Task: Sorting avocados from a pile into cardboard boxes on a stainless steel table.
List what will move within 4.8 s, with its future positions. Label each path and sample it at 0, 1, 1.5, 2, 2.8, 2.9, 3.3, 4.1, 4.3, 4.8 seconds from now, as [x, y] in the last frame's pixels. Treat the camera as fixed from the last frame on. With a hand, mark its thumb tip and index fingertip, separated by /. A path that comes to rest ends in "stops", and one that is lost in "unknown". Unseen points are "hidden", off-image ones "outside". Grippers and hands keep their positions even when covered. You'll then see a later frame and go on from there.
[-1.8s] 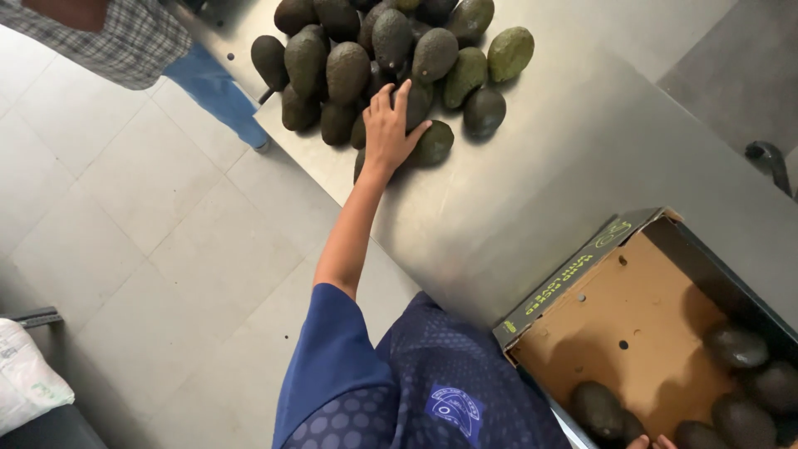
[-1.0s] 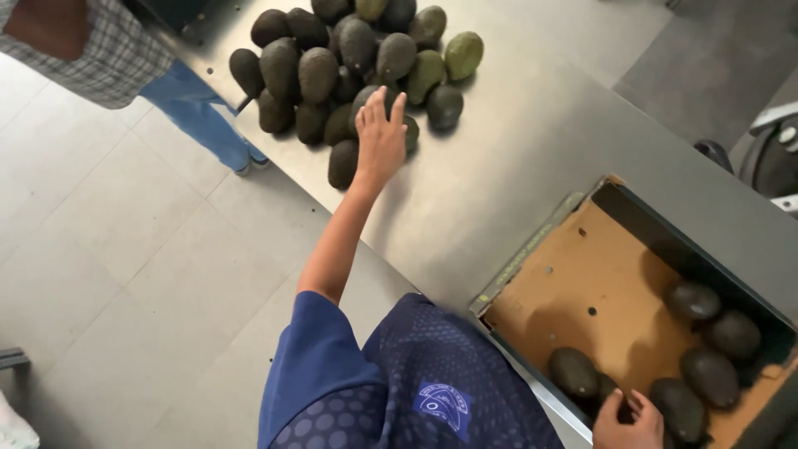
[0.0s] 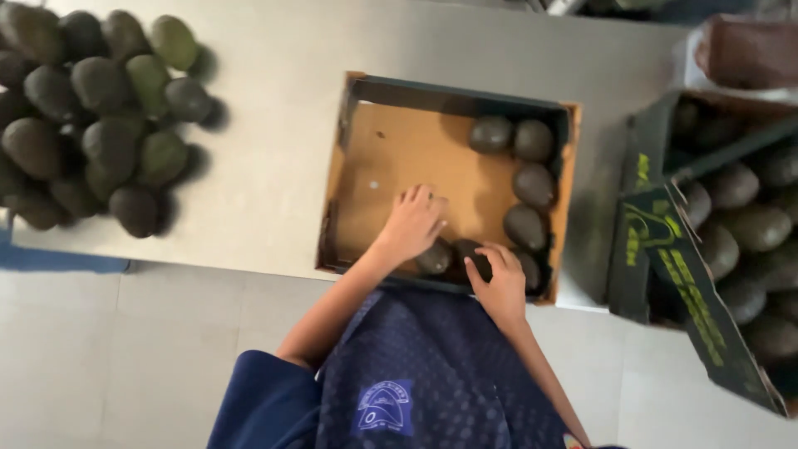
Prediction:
dark avocado: [490, 133] [484, 143] [433, 159] [363, 166] [280, 182] [269, 185] [165, 165] outside [3, 72] outside
left hand: [443, 225]/[446, 202] [474, 138]/[468, 132] [415, 161]/[437, 145] [371, 173]/[383, 140] [273, 178]/[294, 162] [260, 180]/[280, 166] [139, 159]/[168, 144] [19, 82]/outside [25, 82]/outside [25, 74]/outside
right hand: [470, 259]/[481, 250] [484, 260]/[492, 255] [485, 257]/[493, 255] [485, 257]/[493, 255] [523, 264]/[527, 267] [542, 263]/[544, 266] [554, 260]/[556, 263] [535, 251]/[537, 252] [535, 254]/[536, 255] [517, 258]/[517, 258]

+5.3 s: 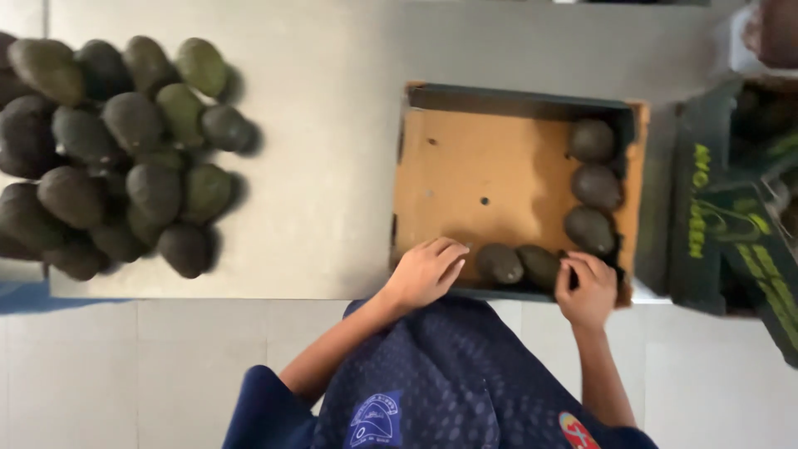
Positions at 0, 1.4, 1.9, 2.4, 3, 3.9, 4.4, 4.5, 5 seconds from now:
dark brownish-green avocado: [500, 263] [470, 228] [322, 215] [184, 147] stops
long dark green avocado: [539, 264] [538, 273] [535, 269] [535, 255] [534, 251] [539, 259] [430, 281] [409, 286] [173, 136]
left hand: [460, 261]/[464, 249] [471, 233]/[453, 212] [302, 221]/[314, 196] [217, 158]/[153, 136] [198, 153]/[169, 147] [424, 251]/[421, 243] [459, 259]/[448, 227] [433, 253]/[432, 231] [205, 122]/[171, 95]
right hand: [565, 264]/[566, 263] [524, 273]/[540, 250] [516, 270]/[536, 245] [520, 256]/[542, 242] [520, 252]/[541, 238] [535, 232]/[547, 230] [488, 240]/[471, 239] [485, 244]/[468, 242] [467, 264]/[475, 256]

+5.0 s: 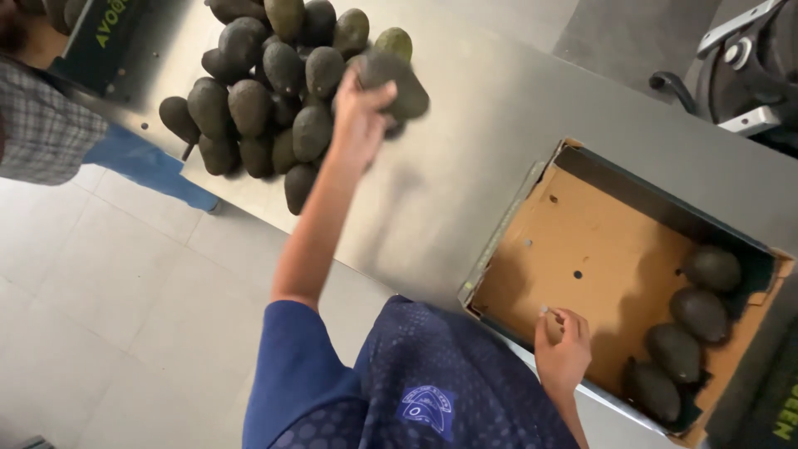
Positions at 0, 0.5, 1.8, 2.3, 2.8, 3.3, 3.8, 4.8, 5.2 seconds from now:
long dark green avocado: [393, 85] outside [378, 22] stops
dark avocado: [652, 390] [652, 390] [652, 390] [652, 390] [634, 368] [625, 336] [592, 302] [562, 287] [548, 297]
dark green avocado: [673, 352] [673, 352] [673, 352] [673, 352] [673, 352] [673, 352] [641, 340] [594, 332] [593, 325]
left hand: [396, 87]/[379, 56] [337, 6]/outside [531, 294]/[535, 277] [593, 344]/[599, 322] [649, 365]/[607, 347] [628, 338]/[601, 304] [560, 259]/[592, 267] [539, 255]/[564, 263] [526, 264]/[553, 279]
right hand: [543, 315]/[555, 312] [555, 315]/[560, 314] [537, 315]/[547, 312] [653, 372]/[663, 374] [692, 384]/[691, 383] [703, 379]/[715, 381] [616, 345]/[665, 334] [570, 337]/[613, 323] [569, 335]/[612, 315]

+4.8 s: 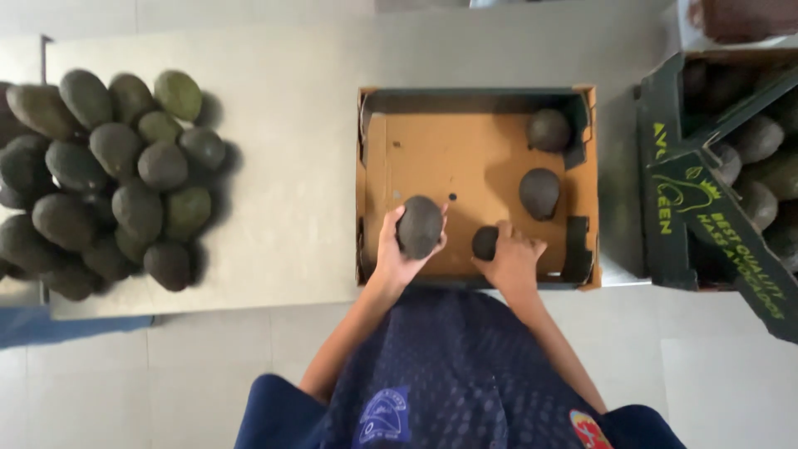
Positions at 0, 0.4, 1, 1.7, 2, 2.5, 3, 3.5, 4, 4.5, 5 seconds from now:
dark avocado: [419, 227] [417, 241] [409, 235] [304, 211] [304, 174] [257, 90] [231, 99] [226, 101] [225, 130] stops
dark green avocado: [487, 243] [486, 238] [490, 228] [510, 234] [516, 231] [508, 231] [517, 234] [516, 240] [519, 239] [481, 259] [459, 260]
left hand: [399, 208]/[426, 203] [397, 222]/[427, 220] [381, 212]/[417, 210] [274, 213]/[318, 182] [327, 176]/[290, 158] [280, 98]/[244, 82] [254, 107]/[212, 94] [273, 119]/[232, 87] [479, 245]/[469, 230] [479, 251]/[478, 238] [465, 254]/[457, 234]
right hand: [475, 259]/[498, 227] [475, 258]/[497, 221] [477, 236]/[496, 205] [501, 238]/[521, 219] [509, 234]/[530, 222] [506, 234]/[528, 224] [510, 241]/[531, 227] [501, 246]/[525, 231] [494, 253]/[525, 221] [467, 266]/[486, 235] [460, 267]/[477, 226]

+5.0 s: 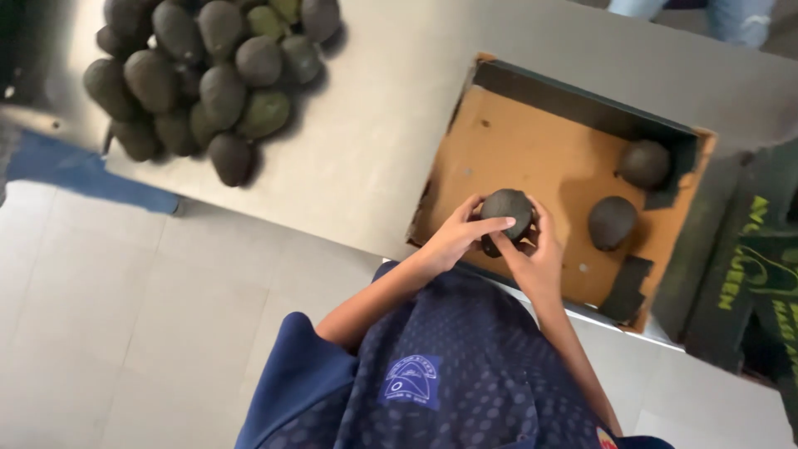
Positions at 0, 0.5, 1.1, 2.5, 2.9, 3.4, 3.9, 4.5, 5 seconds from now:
dark green avocado: [505, 215] [371, 101] outside [221, 10] stops
dark purplish avocado: [612, 222] [612, 222] [612, 222] [612, 222] [612, 222] [649, 230] [602, 227] [537, 218] [541, 215]
open cardboard avocado box: [561, 191] [561, 191] [561, 191] [559, 200] [572, 212] [576, 220] stops
left hand: [505, 219]/[501, 202] [376, 94]/[374, 81] outside [462, 175]/[442, 143] [457, 183]/[455, 148] [469, 187]/[463, 149] [474, 189]/[461, 151] [473, 189]/[460, 151] [508, 221]/[510, 194]
right hand: [495, 232]/[526, 199] [478, 239]/[500, 213] [475, 233]/[487, 222] [501, 263]/[512, 262] [530, 274]/[539, 277] [606, 246]/[640, 238] [594, 236]/[635, 229] [515, 229]/[559, 200] [519, 225]/[562, 200]

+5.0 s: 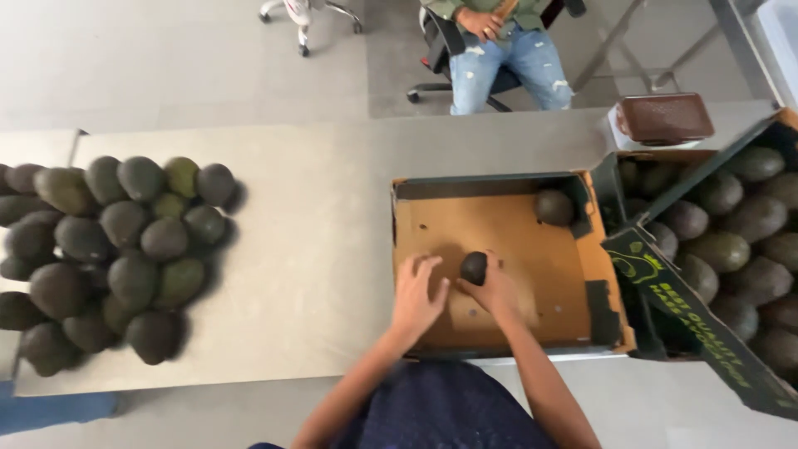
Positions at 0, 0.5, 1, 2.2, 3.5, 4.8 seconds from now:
dark purplish avocado: [475, 267] [441, 290] [441, 312] [443, 319] [440, 318] [240, 248]
round dark avocado: [554, 207] [554, 207] [547, 194] [468, 241] [480, 305] [477, 299]
left hand: [444, 282]/[436, 258] [438, 278]/[440, 262] [459, 328]/[448, 284] [459, 337]/[446, 293] [450, 336]/[439, 293] [251, 257]/[216, 229]
right hand: [460, 282]/[486, 249] [457, 283]/[461, 269] [521, 217]/[552, 191] [455, 260]/[472, 222] [466, 319]/[491, 285] [461, 309]/[486, 283]

